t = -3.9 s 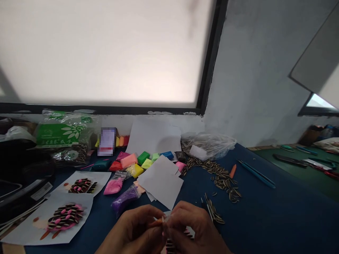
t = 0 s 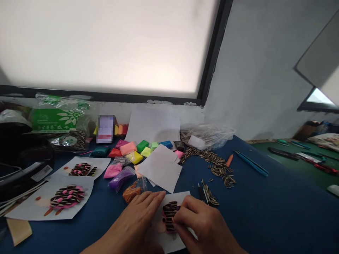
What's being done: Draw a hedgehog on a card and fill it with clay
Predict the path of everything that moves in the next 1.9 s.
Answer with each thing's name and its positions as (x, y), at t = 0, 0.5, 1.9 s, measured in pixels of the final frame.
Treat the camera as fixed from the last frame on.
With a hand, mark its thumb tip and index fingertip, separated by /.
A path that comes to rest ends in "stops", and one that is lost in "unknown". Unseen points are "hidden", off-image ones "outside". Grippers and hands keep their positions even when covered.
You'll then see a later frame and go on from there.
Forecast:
hedgehog card with purple clay and seeds: (171, 220) (174, 220) (169, 212)
left hand: (153, 247)/(167, 194) (154, 244)/(166, 196) (148, 237)/(161, 195)
right hand: (178, 219)/(177, 230) (188, 203)/(183, 212) (178, 221)/(175, 231)

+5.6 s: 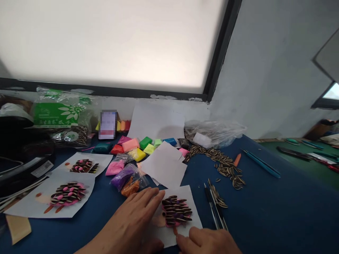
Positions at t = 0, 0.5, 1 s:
bag of orange-brown clay: (132, 186) (138, 184) (151, 185)
left hand: (150, 238)/(166, 193) (128, 195)/(147, 175) (151, 177)/(157, 173)

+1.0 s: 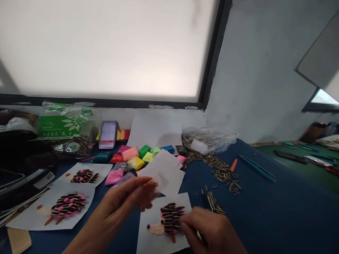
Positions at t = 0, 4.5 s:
bag of orange-brown clay: (148, 192) (134, 190)
left hand: (148, 185)/(154, 180) (180, 210)/(179, 212)
right hand: (185, 217)/(176, 218) (168, 239)/(156, 218)

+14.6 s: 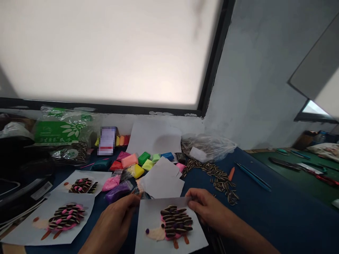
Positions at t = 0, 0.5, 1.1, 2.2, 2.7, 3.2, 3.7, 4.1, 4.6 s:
hedgehog card with purple clay and seeds: (169, 226) (135, 185) hidden (78, 181) (81, 178) (84, 174) stops
blank white card: (163, 179) (163, 179) (163, 179) (163, 179) (163, 179) (163, 179) (163, 179) (163, 179) (165, 192)
small orange-brown clay piece: (176, 244) (140, 193) hidden (75, 189) (76, 184) (76, 180) hidden hidden hidden
small orange-brown clay piece: (186, 240) (149, 190) hidden (83, 188) (83, 184) (82, 181) hidden hidden hidden
left hand: (133, 205)/(142, 205) (140, 231)/(145, 232) (142, 236)/(151, 226) (145, 227)/(153, 223) (146, 227)/(153, 223) (145, 235)/(153, 224) (141, 224)/(149, 229) (150, 219)/(163, 201) (151, 223)/(163, 207)
right hand: (187, 201)/(184, 206) (149, 169)/(150, 168) unknown

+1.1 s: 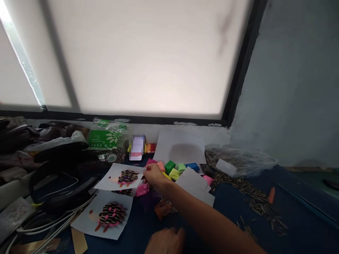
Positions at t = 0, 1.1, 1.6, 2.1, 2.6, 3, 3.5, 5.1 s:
hedgehog card with purple clay and seeds: hidden (118, 184) (120, 181) (123, 178) stops
blank white card: (196, 188) (196, 188) (196, 188) (196, 188) (196, 188) (196, 188) (201, 206) outside
small orange-brown clay piece: hidden (116, 191) (117, 187) (118, 183) hidden hidden hidden hidden
left hand: (175, 251)/(181, 242) (177, 242)/(183, 240) (177, 242)/(183, 239) (177, 251)/(183, 241) (173, 237)/(180, 245) (179, 234)/(191, 216) (181, 238)/(193, 223) (182, 213)/(178, 204)

